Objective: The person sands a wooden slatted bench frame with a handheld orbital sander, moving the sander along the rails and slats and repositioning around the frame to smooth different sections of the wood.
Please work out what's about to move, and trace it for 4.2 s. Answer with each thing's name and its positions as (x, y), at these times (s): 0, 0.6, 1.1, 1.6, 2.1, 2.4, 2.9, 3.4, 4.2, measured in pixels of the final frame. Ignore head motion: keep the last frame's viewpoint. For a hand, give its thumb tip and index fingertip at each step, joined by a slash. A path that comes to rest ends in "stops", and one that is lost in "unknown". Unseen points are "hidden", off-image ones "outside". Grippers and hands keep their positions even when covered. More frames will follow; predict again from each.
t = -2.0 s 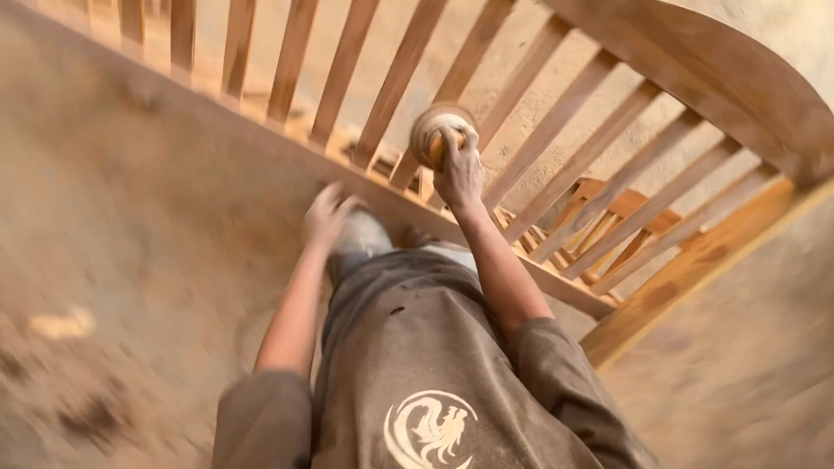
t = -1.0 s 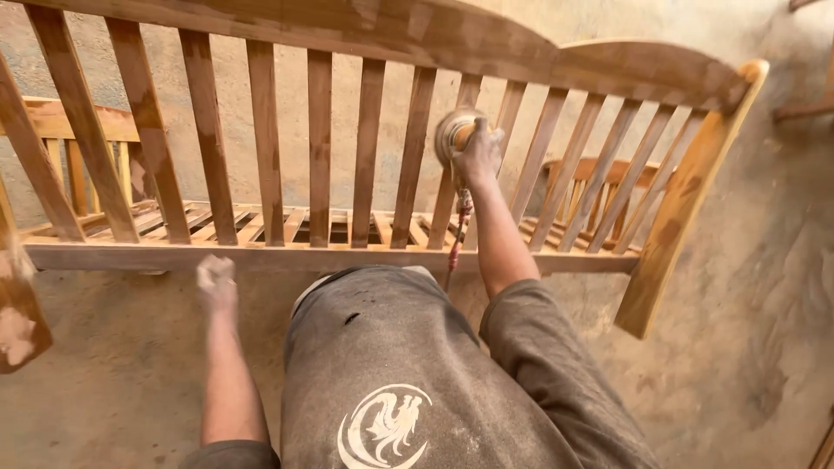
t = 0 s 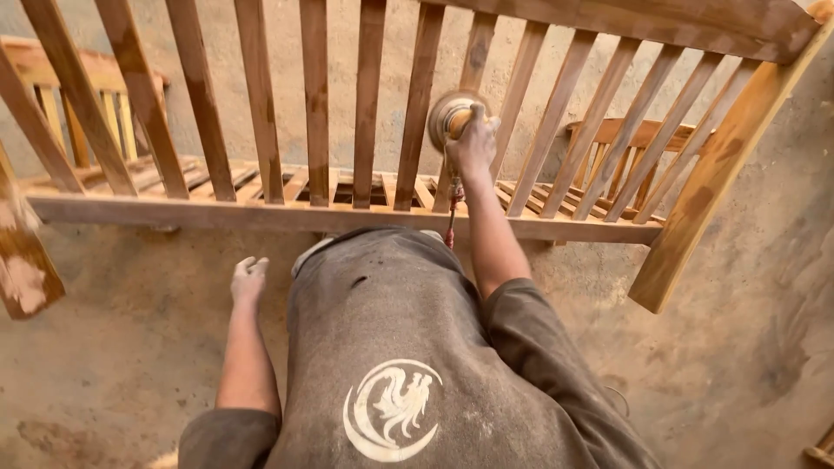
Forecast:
orbital sander with yellow top: (457, 122) (458, 156) (476, 81) (457, 174) (467, 70) (451, 145) (447, 188) (477, 129) (463, 144)
left hand: (268, 253)/(252, 252) (293, 266)/(280, 264) (274, 229)/(261, 224) (279, 266)/(263, 265) (288, 239)/(274, 235) (295, 283)/(285, 285) (271, 250)/(259, 247) (291, 281)/(285, 284) (274, 265)/(263, 263)
right hand: (445, 135)/(477, 100) (449, 171)/(471, 141) (472, 96)/(497, 54) (445, 183)/(472, 153) (464, 74)/(487, 34) (443, 157)/(465, 124) (440, 197)/(459, 170) (472, 103)/(481, 111) (458, 154)/(474, 125)

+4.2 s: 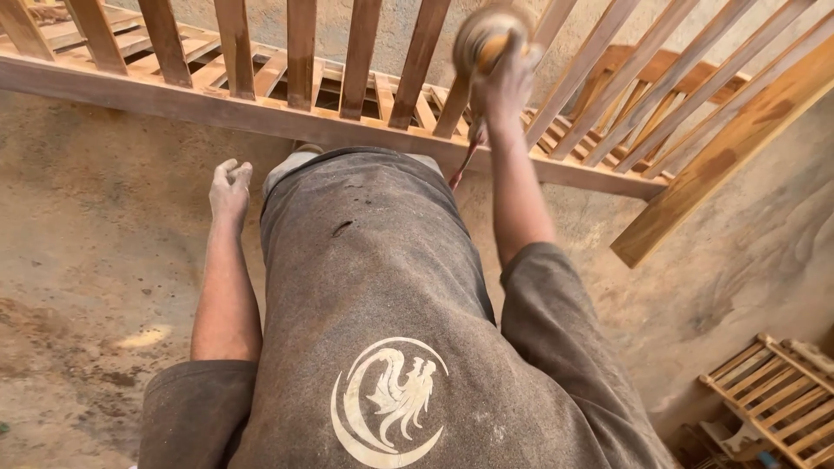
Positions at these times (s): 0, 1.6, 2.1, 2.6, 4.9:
orbital sander with yellow top: (493, 46) (450, 113) (508, 7) hidden hidden
left hand: (248, 161)/(235, 156) (247, 180)/(233, 178) (268, 166)/(255, 162) (255, 198)/(277, 199) (292, 225)/(280, 220)
right hand: (483, 57)/(513, 21) (440, 125)/(467, 94) outside unknown

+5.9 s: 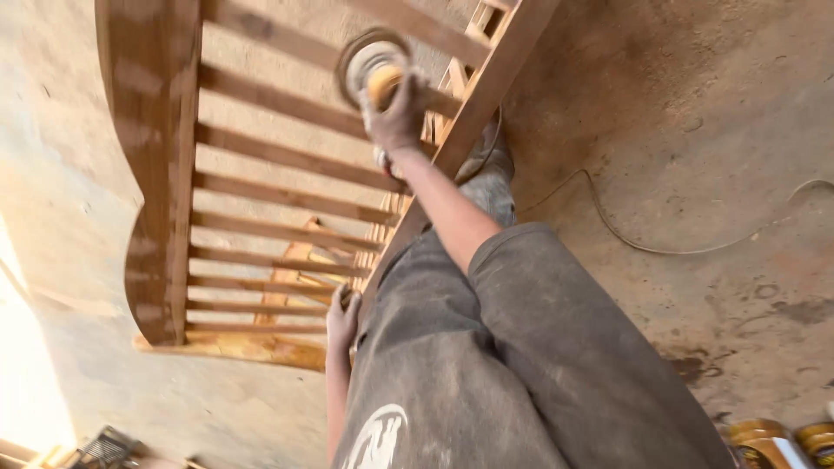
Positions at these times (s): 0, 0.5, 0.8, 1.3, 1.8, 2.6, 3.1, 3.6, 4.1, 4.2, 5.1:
orbital sander with yellow top: (378, 76) (428, 113) (434, 103) (401, 120) (389, 108) (418, 114) (338, 84) (417, 111) (427, 79) (448, 85) (376, 82)
left hand: (355, 296)/(343, 285) (332, 306)/(321, 295) (332, 302)/(320, 290) (341, 304)/(331, 292) (349, 294)/(335, 282) (359, 292)/(339, 276) (384, 299)/(368, 296) (389, 281)/(374, 269) (395, 301)/(383, 292) (395, 293)/(383, 284) (388, 285)/(374, 274)
right hand: (367, 94)/(403, 59) (411, 125)/(449, 103) (417, 116)/(458, 93) (385, 136)/(418, 111) (377, 127)/(404, 94) (403, 126)/(438, 100) (341, 89)/(346, 60) (402, 128)/(427, 92) (417, 86)/(439, 45) (440, 94)/(465, 57) (363, 102)/(390, 58)

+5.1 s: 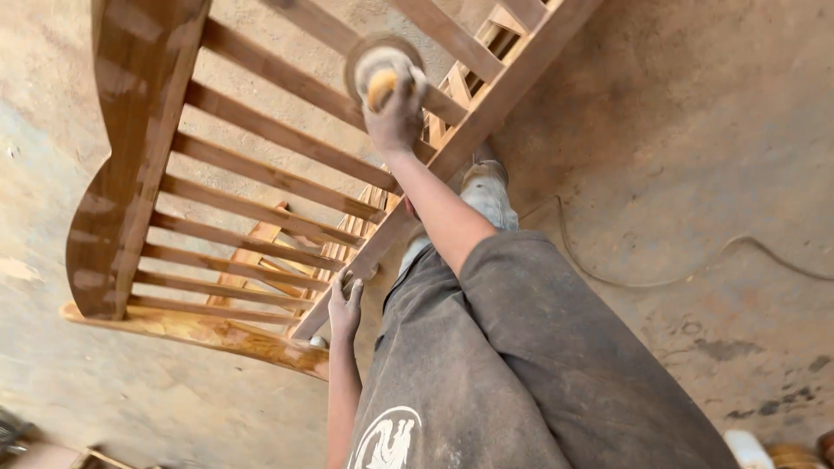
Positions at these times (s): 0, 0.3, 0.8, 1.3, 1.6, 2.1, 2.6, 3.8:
orbital sander with yellow top: (383, 78) (321, 46) (435, 73) outside outside (343, 16) outside (257, 44)
left hand: (359, 284)/(345, 271) (377, 308)/(365, 297) (363, 284)/(350, 276) (390, 290)/(379, 286) (407, 288)/(399, 286) (417, 254)/(405, 253) (422, 269)/(417, 266) (351, 239)/(340, 233)
right hand: (366, 95)/(401, 57) (300, 37)/outside (418, 70)/(466, 49) outside outside (357, 43)/outside (343, 28)/outside (273, 66)/(239, 15)

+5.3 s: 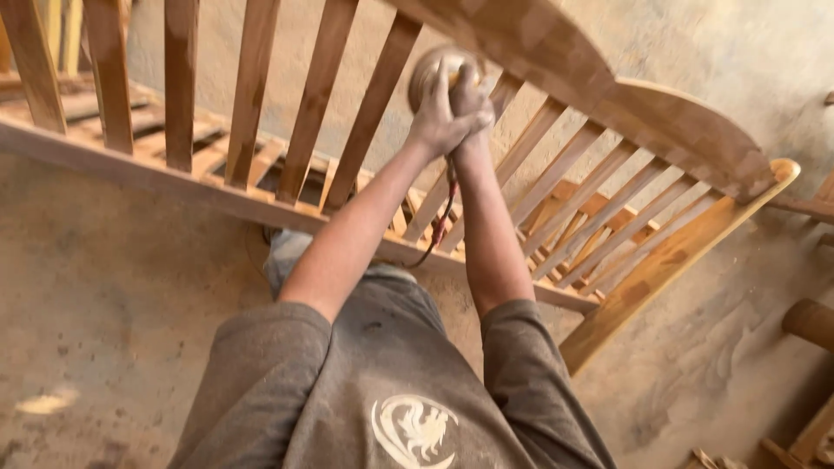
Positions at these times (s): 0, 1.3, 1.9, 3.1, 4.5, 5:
orbital sander with yellow top: (446, 78) (443, 84) (438, 98) (415, 154) (424, 145) (388, 179)
left hand: (495, 121)/(441, 50) (487, 117)/(433, 58) (478, 123)/(429, 81) (446, 185)/(404, 143) (455, 153)/(428, 131) (413, 210)/(374, 169)
right hand: (435, 101)/(462, 71) (434, 96)/(453, 66) (437, 106)/(446, 87) (402, 179)/(410, 156) unknown

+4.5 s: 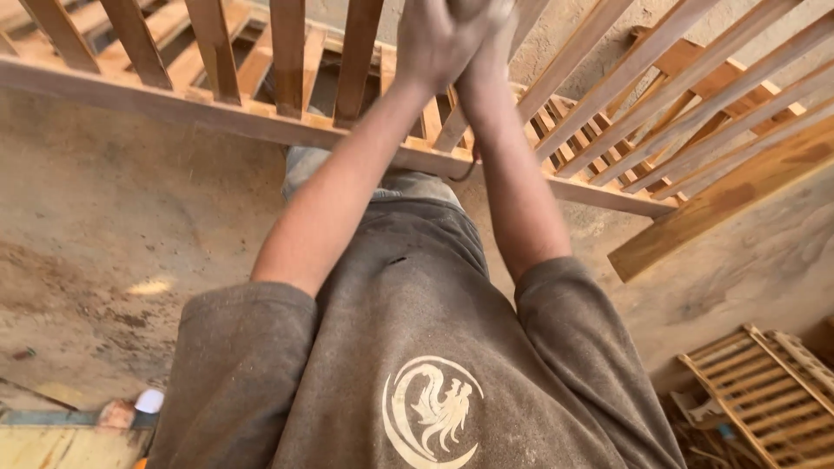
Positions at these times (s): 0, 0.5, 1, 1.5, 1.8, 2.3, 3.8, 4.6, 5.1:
orbital sander with yellow top: (459, 8) (411, 66) (438, 40) (466, 7) (440, 68) outside (420, 90) outside (413, 72)
left hand: (504, 19)/outside (445, 110)/(390, 54) (477, 99)/(422, 28) (511, 99)/(504, 16) (485, 135)/(484, 68) (482, 61)/outside (458, 133)/(411, 69) (527, 49)/outside (451, 116)/(402, 51)

